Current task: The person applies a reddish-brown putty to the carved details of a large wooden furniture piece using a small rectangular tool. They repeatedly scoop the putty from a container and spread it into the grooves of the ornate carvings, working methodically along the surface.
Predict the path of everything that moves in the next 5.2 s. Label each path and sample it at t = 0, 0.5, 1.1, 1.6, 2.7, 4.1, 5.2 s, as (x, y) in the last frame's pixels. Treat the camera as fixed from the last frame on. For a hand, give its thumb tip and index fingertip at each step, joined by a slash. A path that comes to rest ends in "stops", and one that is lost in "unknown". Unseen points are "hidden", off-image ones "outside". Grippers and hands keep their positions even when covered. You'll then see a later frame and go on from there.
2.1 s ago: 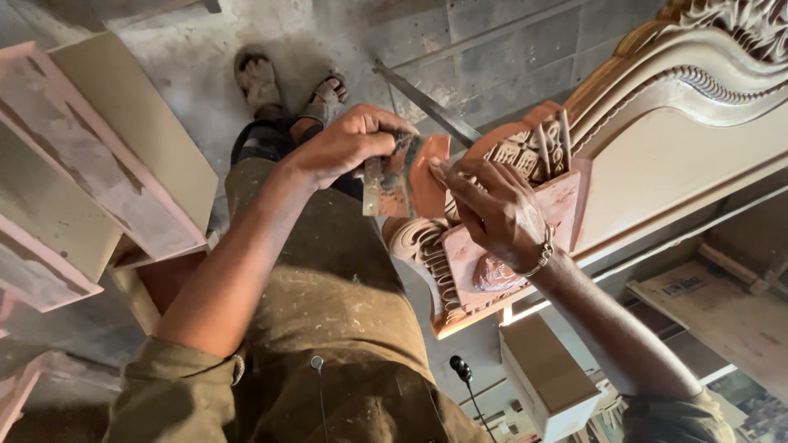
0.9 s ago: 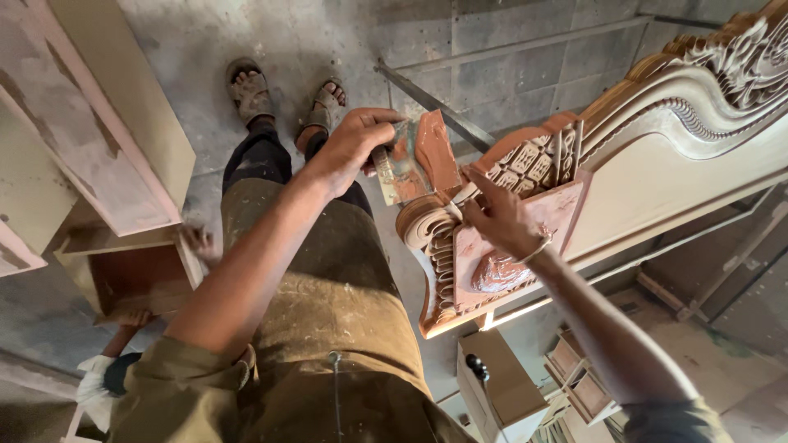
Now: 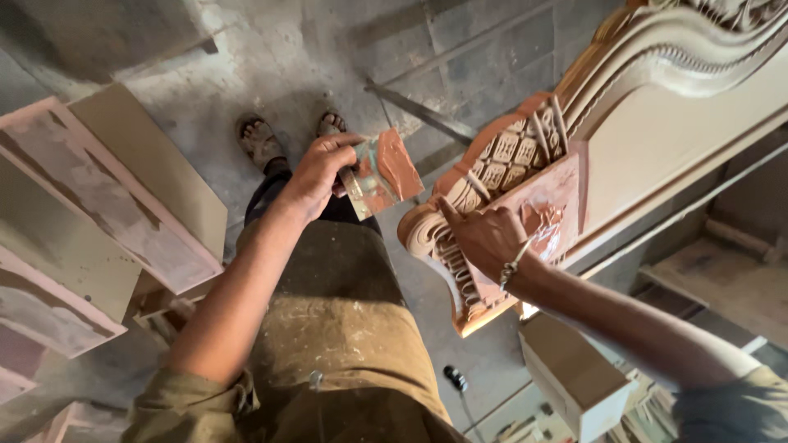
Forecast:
rectangular metal putty scraper: (382, 174) (383, 176) (376, 170) (395, 186) (363, 163) (378, 184) (374, 173)
left hand: (355, 155)/(375, 150) (357, 156)/(377, 151) (345, 154)/(363, 144) (375, 164)/(392, 150) (333, 145)/(351, 146) (354, 167)/(370, 151) (345, 154)/(357, 141)
right hand: (459, 222)/(441, 191) (457, 213)/(437, 184) (484, 207)/(453, 196) (466, 195)/(435, 174) (460, 210)/(426, 189) (461, 191)/(425, 171) (453, 197)/(426, 184)

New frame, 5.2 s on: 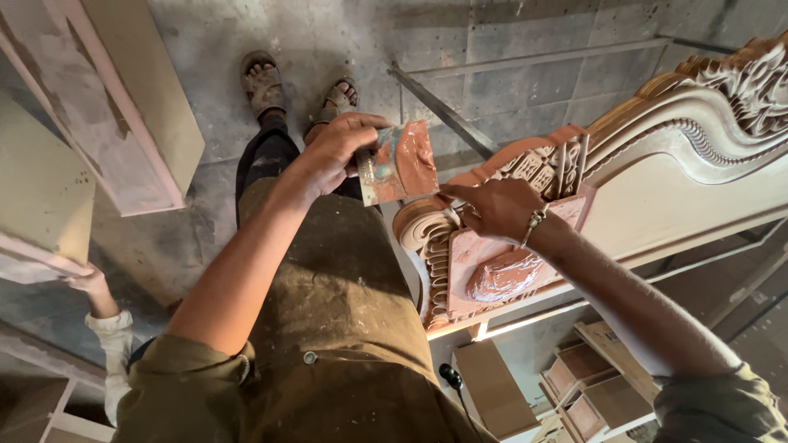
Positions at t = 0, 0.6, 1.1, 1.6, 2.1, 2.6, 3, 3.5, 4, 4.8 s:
rectangular metal putty scraper: (398, 164) (427, 197) (414, 165) (408, 153) (408, 160) (399, 162) (398, 159) (393, 152) (376, 164) (379, 191)
left hand: (377, 137)/(390, 128) (416, 168)/(433, 163) (398, 142)/(419, 137) (382, 125)/(400, 124) (385, 133)/(396, 139) (373, 137)/(390, 135) (371, 136)/(384, 129) (367, 129)/(380, 136) (349, 140)/(366, 145) (348, 166)/(358, 178)
right hand: (464, 210)/(441, 190) (474, 188)/(456, 156) (466, 216)/(443, 187) (451, 235)/(454, 181) (458, 216)/(449, 186) (463, 214)/(441, 183) (480, 221)/(464, 184) (470, 212)/(449, 181) (495, 185)/(464, 158) (481, 160)/(455, 133)

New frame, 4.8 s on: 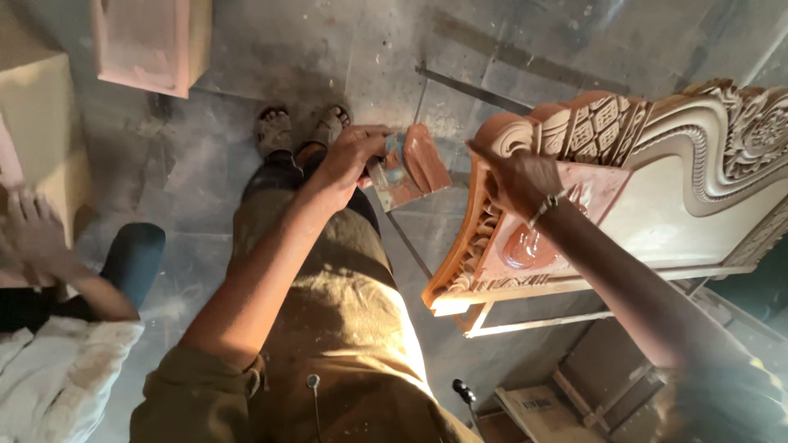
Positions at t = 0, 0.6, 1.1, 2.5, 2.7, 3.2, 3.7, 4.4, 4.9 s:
rectangular metal putty scraper: (409, 167) (405, 174) (404, 171) (402, 182) (402, 193) (408, 198) (402, 199) (394, 205) (388, 202)
left hand: (387, 136)/(394, 150) (382, 151)/(393, 159) (376, 153)/(386, 158) (377, 164)/(387, 168) (378, 175)/(395, 172) (386, 178)/(398, 184) (383, 179)/(395, 184) (379, 180)/(378, 198) (369, 174)/(374, 187)
right hand: (490, 173)/(473, 144) (515, 163)/(508, 129) (516, 160)/(494, 131) (518, 208)/(489, 174) (518, 194)/(502, 157) (484, 232)/(473, 191) (476, 249)/(463, 211) (473, 269)/(458, 237) (473, 271)/(456, 239)

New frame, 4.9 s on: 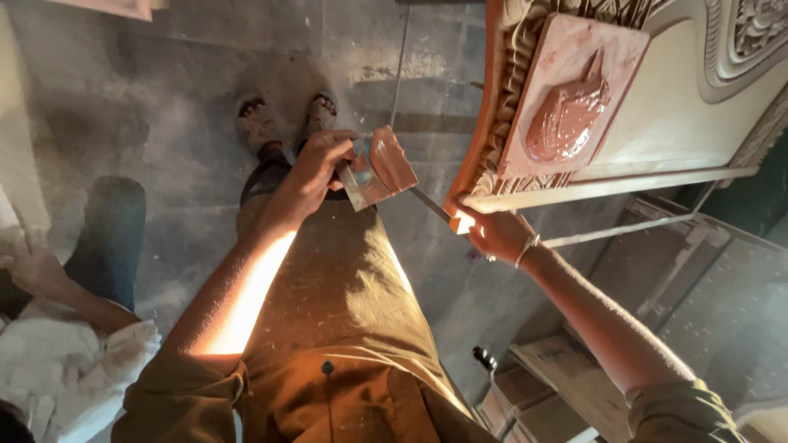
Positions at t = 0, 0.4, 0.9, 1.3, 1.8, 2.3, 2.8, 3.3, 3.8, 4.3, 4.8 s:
rectangular metal putty scraper: (376, 169) (391, 177) (409, 156) (427, 108) (459, 13) (459, 9) outside outside (445, 1) (467, 14) (457, 13)
left hand: (351, 143)/(359, 156) (370, 154)/(387, 148) (389, 131)/(411, 123) (422, 71)/(439, 80) outside outside outside outside outside outside/(486, 5) outside/(473, 10)
right hand: (473, 229)/(450, 200) (462, 223)/(453, 174) (477, 185)/(479, 124) (490, 142)/(489, 100) (481, 109)/(481, 57) (506, 105)/(499, 75) (514, 87)/(506, 52) (512, 76)/(510, 44) (518, 85)/(513, 54) (546, 13)/outside (490, 42)/(480, 17)

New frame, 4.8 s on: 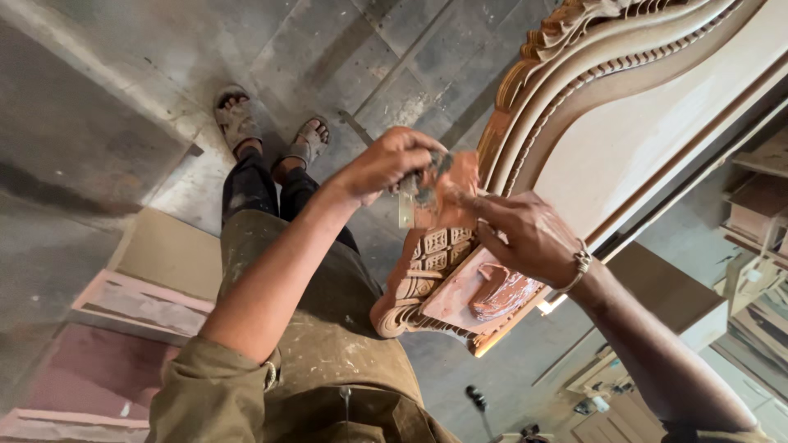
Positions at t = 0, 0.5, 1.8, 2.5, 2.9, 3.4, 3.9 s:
rectangular metal putty scraper: (438, 191) (417, 158) (416, 174) (395, 178) (400, 173) (425, 213) (403, 189)
left hand: (434, 162)/(449, 163) (391, 134)/(402, 126) (396, 148)/(407, 146) (375, 148)/(384, 146) (378, 146)/(388, 143) (420, 185)/(433, 187) (387, 162)/(402, 156)
right hand: (475, 222)/(455, 202) (527, 158)/(487, 131) (504, 197)/(470, 170) (501, 220)/(477, 208) (494, 231)/(471, 205) (475, 242)/(466, 204) (523, 168)/(488, 135)

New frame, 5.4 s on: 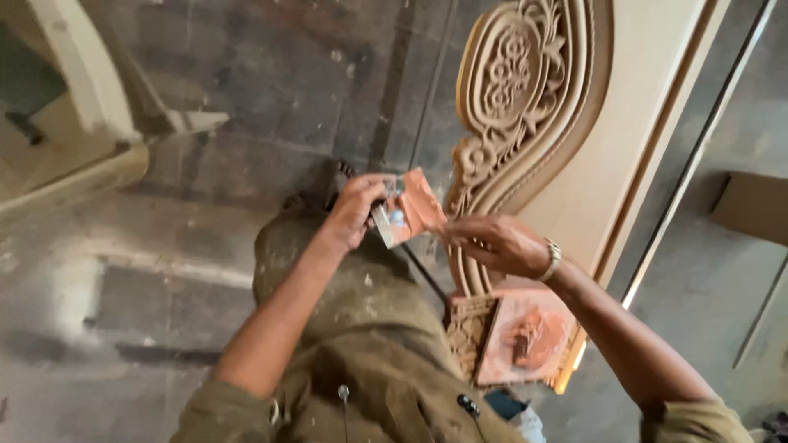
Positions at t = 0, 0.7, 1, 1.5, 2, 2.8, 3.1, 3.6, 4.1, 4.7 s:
rectangular metal putty scraper: (408, 208) (421, 227) (418, 231) (418, 227) (436, 244) (417, 222) (410, 215) (403, 224) (401, 227) (419, 244)
left hand: (383, 189)/(399, 183) (403, 201)/(420, 199) (400, 207)/(416, 203) (400, 204)/(416, 200) (420, 221)/(435, 217) (401, 201)/(415, 194) (387, 196)/(400, 189) (382, 205)/(395, 197) (379, 207)/(393, 200) (404, 225)/(419, 222)
right hand: (464, 248)/(444, 235) (494, 227)/(486, 185) (496, 231)/(489, 204) (486, 226)/(484, 194) (510, 256)/(494, 209) (473, 248)/(452, 218) (508, 213)/(478, 189) (509, 228)/(484, 206) (497, 238)/(487, 217) (510, 254)/(498, 225)

